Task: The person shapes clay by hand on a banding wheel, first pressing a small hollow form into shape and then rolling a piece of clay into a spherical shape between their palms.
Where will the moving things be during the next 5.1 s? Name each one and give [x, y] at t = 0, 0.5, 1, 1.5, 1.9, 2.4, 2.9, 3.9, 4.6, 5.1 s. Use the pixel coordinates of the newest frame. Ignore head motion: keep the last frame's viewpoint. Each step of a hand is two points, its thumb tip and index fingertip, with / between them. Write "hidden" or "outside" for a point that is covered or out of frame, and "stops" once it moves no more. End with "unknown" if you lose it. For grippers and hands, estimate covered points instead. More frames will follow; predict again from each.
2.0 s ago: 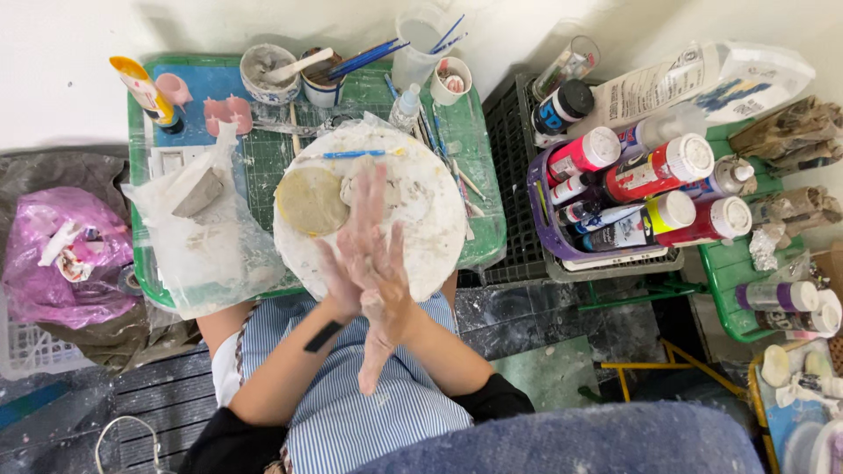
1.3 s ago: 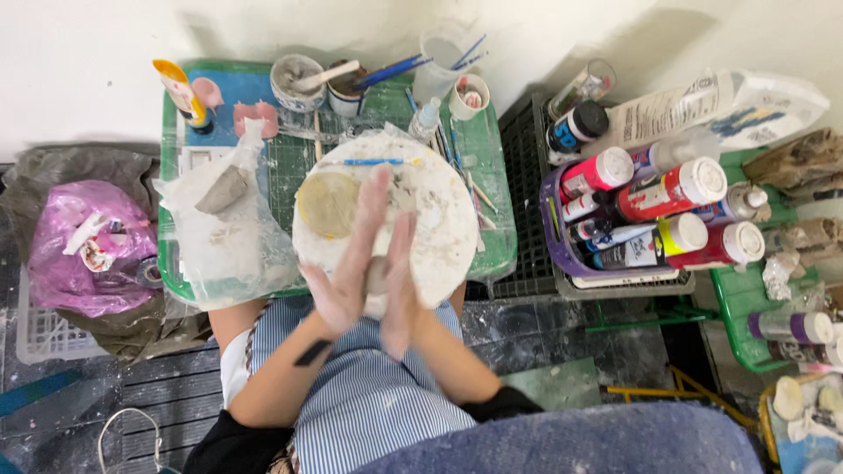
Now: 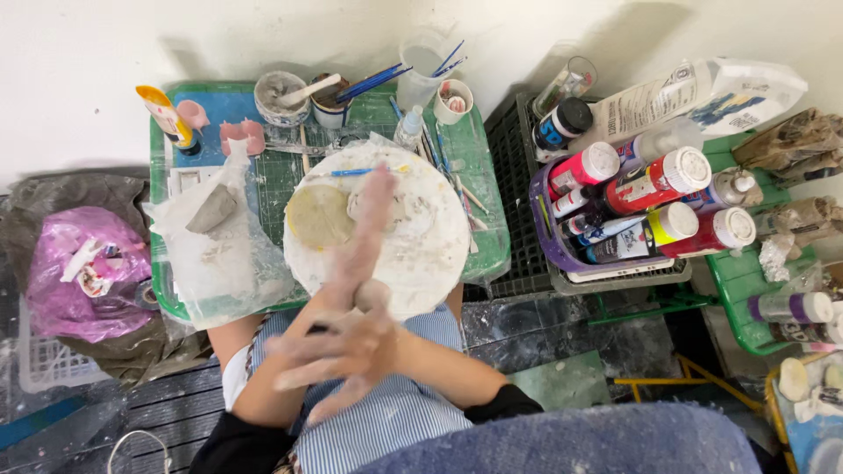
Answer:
small grey clay ball: [373, 296] hidden hidden hidden [371, 278] [363, 285] [355, 291] hidden hidden [361, 247]
left hand: [340, 256]/[382, 190] [309, 250]/[388, 229] [292, 236]/[363, 198] [328, 256]/[386, 207] [367, 284]/[382, 236] [371, 288]/[374, 228] [310, 235]/[378, 210] [344, 264]/[368, 229] [325, 247]/[384, 195] [339, 199]/[380, 194]
right hand: [315, 417]/[286, 368] [360, 310]/[358, 239] [339, 366]/[329, 291] [362, 310]/[365, 238] [356, 299]/[362, 249] [387, 259]/[394, 226] [426, 287]/[428, 212] [329, 295]/[330, 253] [333, 331]/[331, 263] [396, 242]/[400, 231]

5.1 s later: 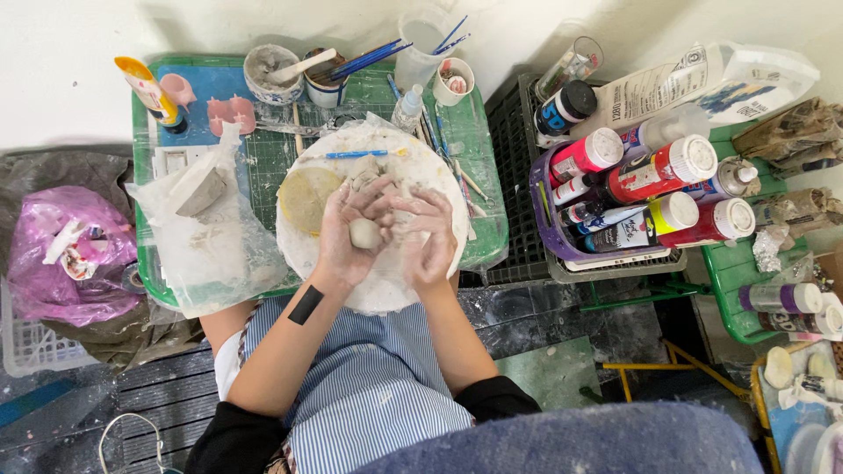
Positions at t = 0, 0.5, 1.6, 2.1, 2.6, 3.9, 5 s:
small grey clay ball: [365, 234] [338, 246] [378, 292] [385, 300] [356, 287] [383, 260] [333, 243]
left hand: [343, 184]/[385, 180] [269, 213]/[348, 182] [295, 256]/[367, 194] [374, 285]/[369, 211] [267, 248]/[351, 185] [389, 273]/[381, 240] [318, 248]/[329, 214]
right hand: [404, 231]/[407, 219] [382, 209]/[384, 171] [422, 247]/[409, 189] [398, 253]/[389, 203] [377, 275]/[379, 235] [394, 262]/[394, 247] [393, 182]/[398, 166]

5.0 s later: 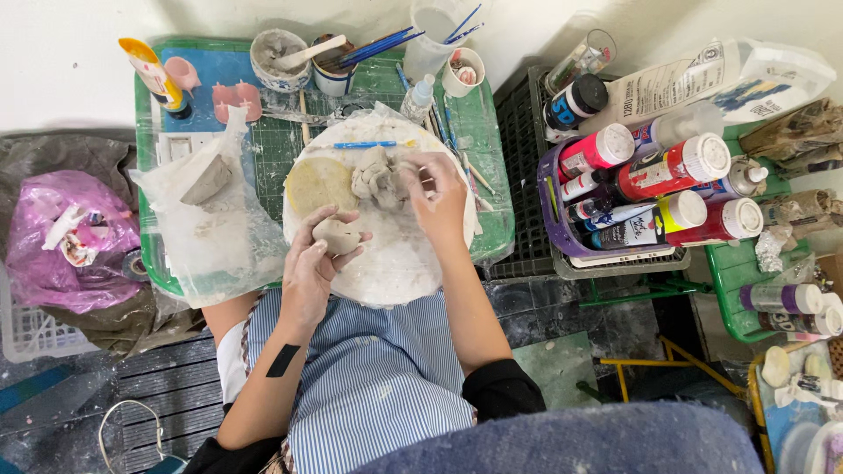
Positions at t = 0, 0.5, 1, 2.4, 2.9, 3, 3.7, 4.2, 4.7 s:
small grey clay ball: [337, 237] [374, 249] [393, 276] hidden [389, 302] [388, 300] [374, 290] [364, 283] hidden
left hand: [322, 242]/[334, 208] [341, 238]/[365, 213] [394, 256]/[380, 181] [283, 236]/[369, 181] [368, 292]/[394, 220] [338, 296]/[384, 211] [328, 255]/[397, 203] [275, 252]/[362, 191] [294, 274]/[338, 211]
right hand: [399, 175]/[404, 159] [375, 255]/[375, 213] [402, 250]/[408, 197] [340, 410]/[341, 307] [394, 297]/[408, 226] [411, 368]/[424, 266] [383, 326]/[407, 251] [346, 345]/[365, 225] [300, 348]/[304, 250]

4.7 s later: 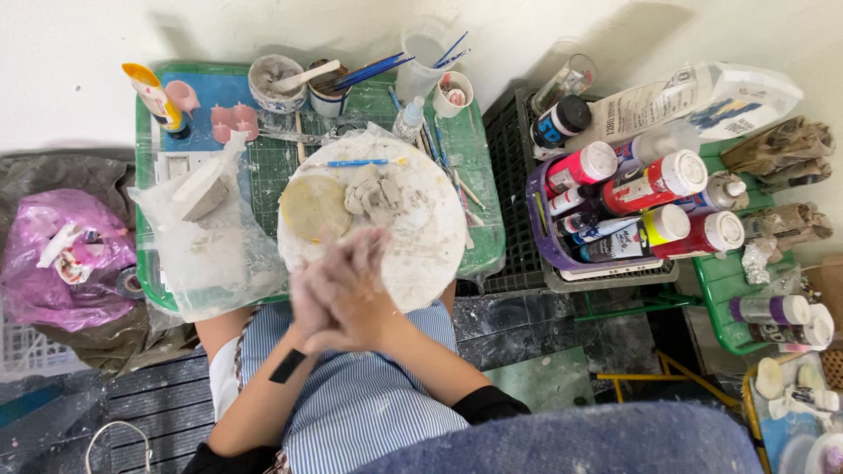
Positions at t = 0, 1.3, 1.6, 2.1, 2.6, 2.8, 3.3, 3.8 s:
left hand: [290, 283]/[333, 221] [294, 254]/[343, 189] [303, 233]/[374, 197] [315, 236]/[389, 204] [326, 232]/[376, 202] [280, 230]/[339, 182] [288, 275]/[345, 200] [299, 269]/[374, 206]
right hand: [296, 355]/[300, 259] [385, 294]/[353, 250] [430, 264]/[427, 210] [412, 287]/[386, 295] [375, 293]/[356, 233] [346, 337]/[335, 282] [385, 278]/[370, 239] [380, 321]/[387, 257]

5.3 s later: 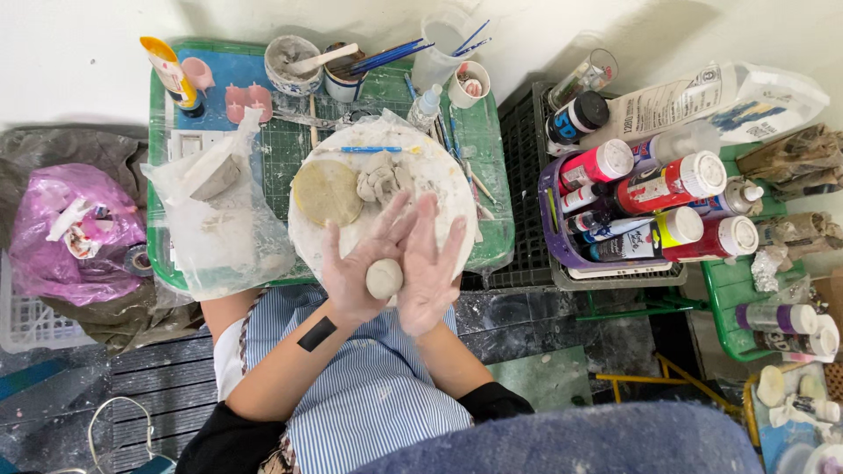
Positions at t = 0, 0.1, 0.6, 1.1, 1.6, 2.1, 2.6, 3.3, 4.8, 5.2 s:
small grey clay ball: [383, 279] [381, 284] [386, 282] [390, 281] [398, 282] [391, 290] [399, 284] [403, 278] [406, 251] [408, 249]
left hand: [327, 220]/[409, 191] [318, 223]/[404, 191] [363, 275]/[398, 251] [302, 237]/[394, 203] [304, 229]/[372, 177] [360, 241]/[390, 209] [314, 211]/[375, 175] [338, 253]/[384, 183] [400, 270]/[391, 251] [401, 275]/[394, 248]
right hand: [459, 293]/[460, 222] [437, 269]/[447, 205] [374, 305]/[346, 272] [407, 239]/[379, 236] [438, 268]/[410, 273] [373, 257]/[371, 223] [466, 250]/[437, 214] [427, 228]/[436, 185] [411, 258]/[411, 248] [407, 259]/[406, 241]

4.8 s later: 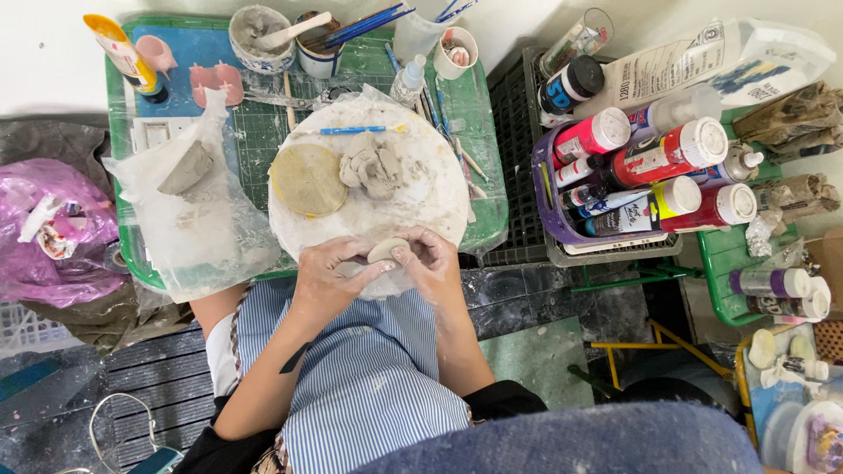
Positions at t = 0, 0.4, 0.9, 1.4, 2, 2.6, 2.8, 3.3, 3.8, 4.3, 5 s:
small grey clay ball: [387, 253] [389, 250] [396, 233] [397, 228] [399, 219] [399, 219] [399, 219] [399, 219] [399, 219] [399, 219] [391, 224]
left hand: [385, 267]/[374, 247] [386, 272]/[378, 243] [372, 264]/[356, 222] [337, 235]/[321, 199] [349, 237]/[350, 210] [374, 259]/[366, 226] [398, 270]/[376, 217] [390, 269]/[379, 219] [382, 283]/[361, 232] [371, 275]/[351, 220] [375, 274]/[363, 224]
right hand: [397, 251]/[397, 240] [393, 253]/[391, 233] [400, 232]/[414, 212] [343, 206]/[373, 154] [443, 170]/[476, 137] [439, 182]/[429, 155] [422, 247]/[418, 205] [412, 262]/[405, 216] [412, 261]/[408, 234] [385, 267]/[394, 227] [387, 267]/[391, 222]

